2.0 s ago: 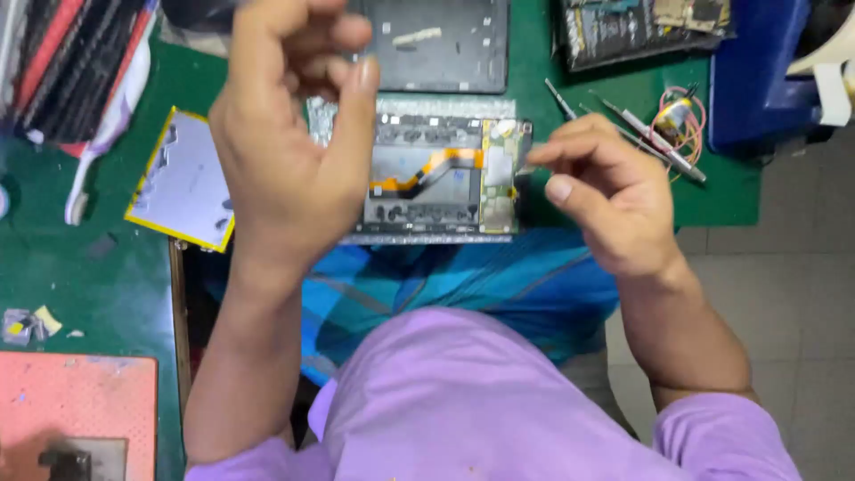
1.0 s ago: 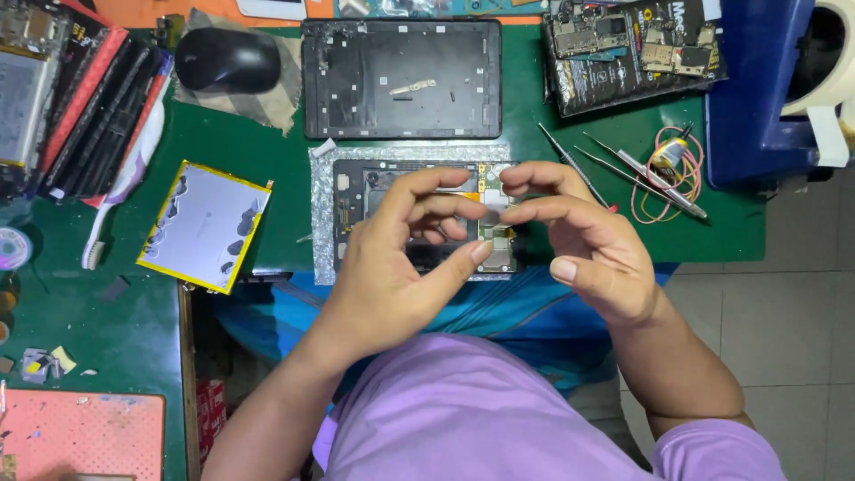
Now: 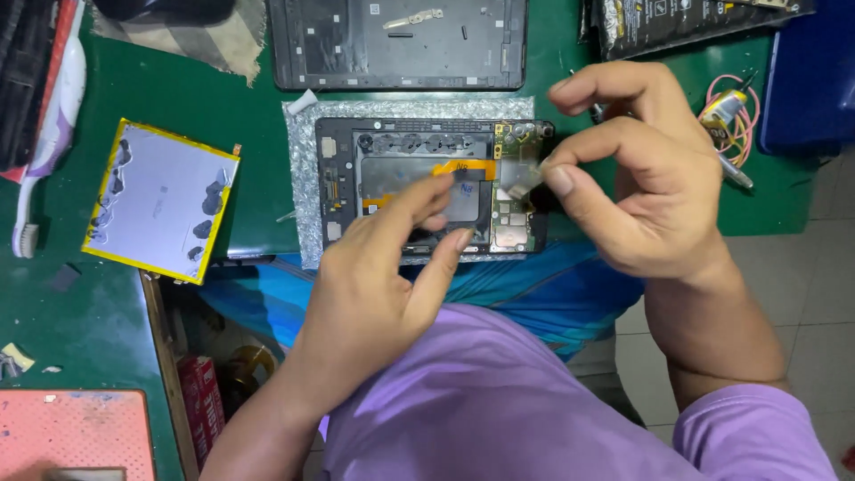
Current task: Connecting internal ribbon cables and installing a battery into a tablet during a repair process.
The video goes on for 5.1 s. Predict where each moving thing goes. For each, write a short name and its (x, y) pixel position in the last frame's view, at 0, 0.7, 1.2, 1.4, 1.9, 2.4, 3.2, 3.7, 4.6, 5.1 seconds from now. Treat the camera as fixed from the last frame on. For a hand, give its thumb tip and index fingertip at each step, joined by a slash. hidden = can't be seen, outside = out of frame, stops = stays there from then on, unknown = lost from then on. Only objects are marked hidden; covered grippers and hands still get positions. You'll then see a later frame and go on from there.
left hand: (461, 240)/(446, 181) (435, 220)/(448, 183) (415, 223)/(436, 183) (417, 222)/(435, 198) (407, 227)/(423, 219) (410, 230)/(429, 205) (415, 224)/(433, 194) (408, 231)/(427, 206) (408, 233)/(425, 216) (408, 233)/(427, 213)
right hand: (555, 160)/(555, 162) (517, 196)/(485, 191) (516, 192)/(469, 184) (504, 192)/(458, 186) (504, 215)/(459, 191) (503, 212)/(459, 192) (516, 220)/(465, 190) (510, 217)/(459, 191) stops

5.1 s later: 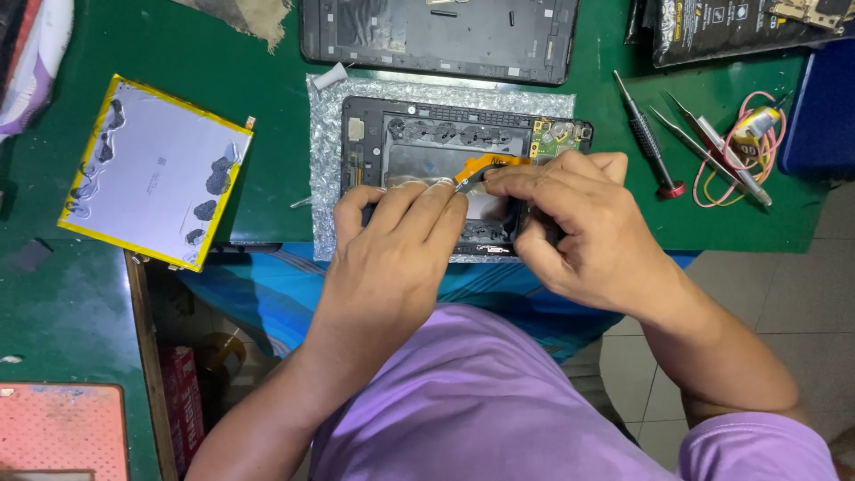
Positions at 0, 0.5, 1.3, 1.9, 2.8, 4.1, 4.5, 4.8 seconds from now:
left hand: (439, 229)/(458, 209) (455, 239)/(469, 190) (460, 232)/(469, 189) (458, 231)/(469, 186) (477, 224)/(496, 175) (488, 217)/(509, 177) stops
right hand: (538, 219)/(489, 189) (536, 218)/(487, 184) (547, 215)/(515, 174) (510, 242)/(497, 171) (588, 253)/(572, 188) (545, 212)/(534, 172) (537, 212)/(531, 171) (535, 211)/(529, 174)

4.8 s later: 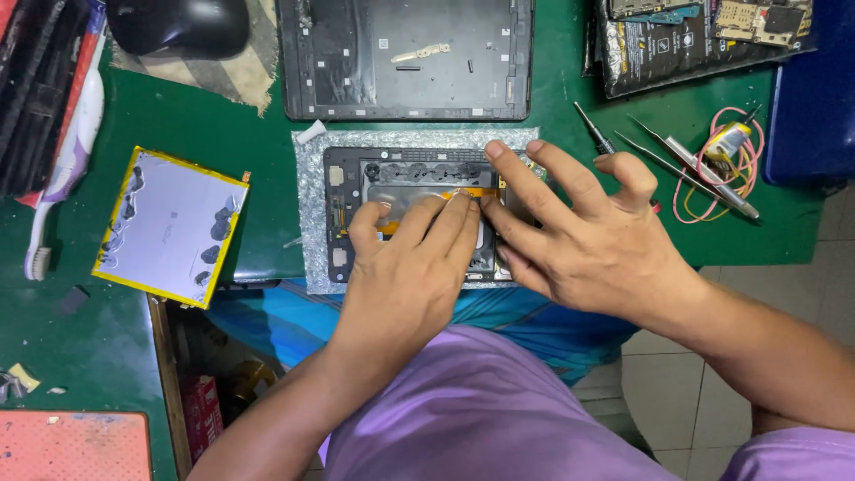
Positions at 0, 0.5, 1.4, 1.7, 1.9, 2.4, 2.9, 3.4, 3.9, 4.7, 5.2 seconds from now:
yellow-edged Samsung battery: (171, 227) (171, 227) (171, 227) (189, 230) (173, 234) (206, 248) (397, 220) (434, 224) (438, 220) (417, 224) (430, 221)
orange ribbon cable: (448, 195) (448, 194) (435, 208) stops
left hand: (458, 244)/(472, 208) (460, 255)/(474, 209) (252, 259)/(121, 180) (237, 264)/(99, 209) (209, 262)/(112, 222) (151, 336)/(223, 192) (424, 279)/(423, 234) (447, 280)/(460, 237) (452, 272)/(460, 233) (435, 275)/(438, 237) (450, 270)/(456, 235)
right hand: (499, 235)/(492, 201) (548, 264)/(543, 201) outside outside outside (737, 316)/(664, 313) (633, 287)/(588, 264) (605, 283)/(579, 259) (537, 298)/(525, 231) (513, 310)/(508, 221) (509, 309)/(503, 216)

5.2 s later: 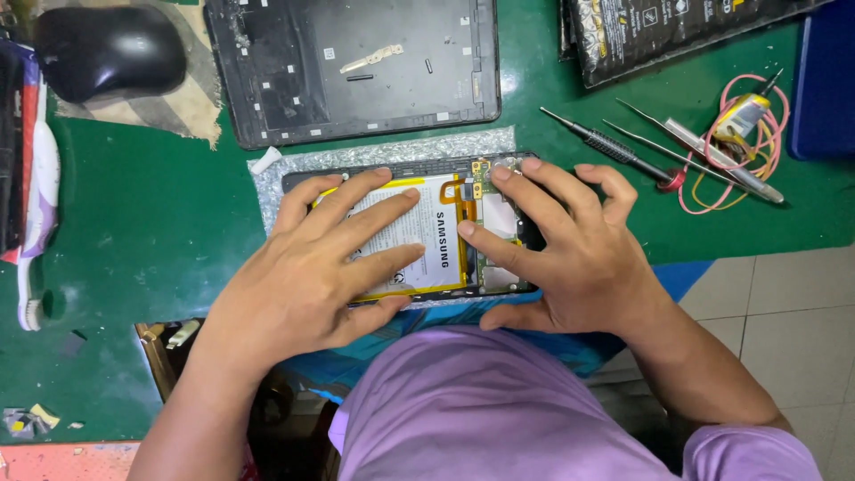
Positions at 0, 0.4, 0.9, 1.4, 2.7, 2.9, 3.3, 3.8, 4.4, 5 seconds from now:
yellow-edged Samsung battery: (393, 238) (395, 236) (404, 236) (345, 240) (316, 266) (323, 263) (348, 252) (372, 240) (379, 238) (390, 236)
left hand: (411, 293)/(415, 255) (416, 293)/(419, 253) (421, 292)/(421, 253) (366, 298)/(361, 258) (346, 325)/(333, 285) (349, 321)/(339, 282) (372, 308)/(366, 269) (390, 300)/(394, 256) (400, 296)/(400, 254) (411, 294)/(414, 255)
right hand: (477, 331)/(466, 229) (475, 330)/(468, 224) (474, 335)/(454, 242) (474, 333)/(463, 240) (416, 338)/(423, 227) (421, 353)/(426, 236) (430, 344)/(432, 237) (448, 341)/(465, 248) (455, 336)/(466, 252) (471, 329)/(480, 249)

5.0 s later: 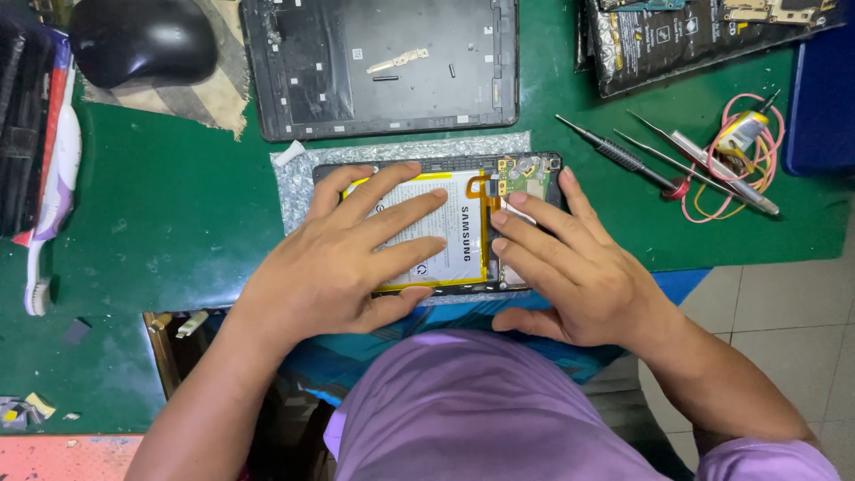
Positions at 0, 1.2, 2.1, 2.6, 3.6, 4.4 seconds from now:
left hand: (432, 288)/(437, 249) (432, 279)/(442, 246) (433, 291)/(449, 246) (367, 274)/(367, 214) (403, 273)/(399, 214) (464, 230)/(460, 198)
right hand: (487, 325)/(500, 246) (480, 312)/(481, 246) (478, 305)/(481, 247) (483, 301)/(485, 246) (482, 300)/(484, 247) (494, 308)/(507, 228)

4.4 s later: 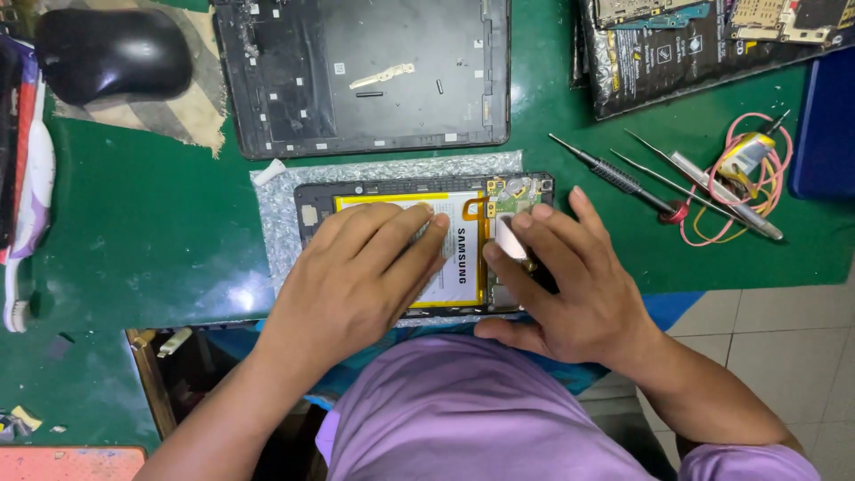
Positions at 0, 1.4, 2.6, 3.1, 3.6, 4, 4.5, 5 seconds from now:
left hand: (445, 258)/(441, 225) (452, 247)/(466, 200) (449, 251)/(465, 201) (452, 247)/(466, 200) (449, 246)/(467, 200) (445, 245)/(464, 201) (452, 228)/(470, 219) (451, 220)/(469, 183)
right hand: (477, 335)/(492, 253) (467, 315)/(488, 207) (460, 304)/(488, 202) (485, 317)/(507, 214) (462, 319)/(488, 201) (451, 306)/(495, 207) (527, 282)/(539, 226) (484, 297)/(493, 223)

